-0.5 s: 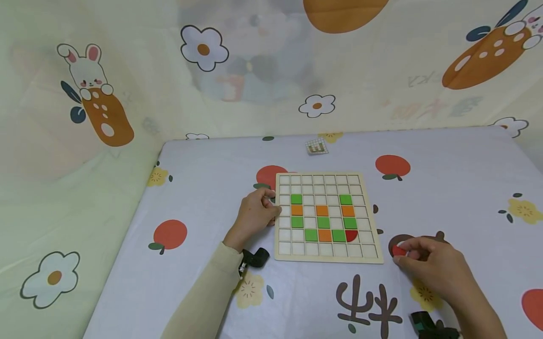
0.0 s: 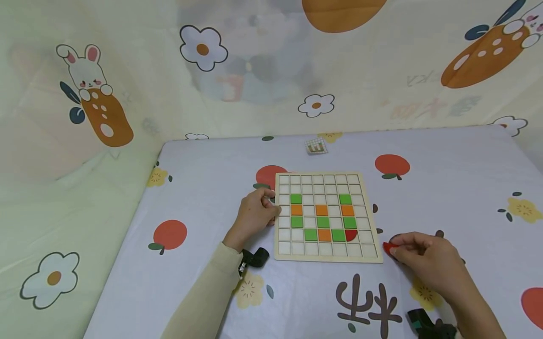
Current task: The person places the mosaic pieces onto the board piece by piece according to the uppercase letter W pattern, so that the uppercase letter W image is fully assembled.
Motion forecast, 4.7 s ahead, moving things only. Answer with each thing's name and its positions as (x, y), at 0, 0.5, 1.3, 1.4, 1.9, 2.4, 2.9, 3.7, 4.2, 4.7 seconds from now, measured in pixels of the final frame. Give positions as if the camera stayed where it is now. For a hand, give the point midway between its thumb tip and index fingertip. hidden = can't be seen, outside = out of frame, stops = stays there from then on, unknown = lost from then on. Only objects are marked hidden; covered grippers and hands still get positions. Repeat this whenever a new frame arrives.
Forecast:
red quarter-circle mosaic piece: (389, 249) (349, 238) (303, 231) (301, 231) (297, 233) stops
right hand: (394, 245) (356, 235) (313, 226) (311, 226) (307, 227) stops

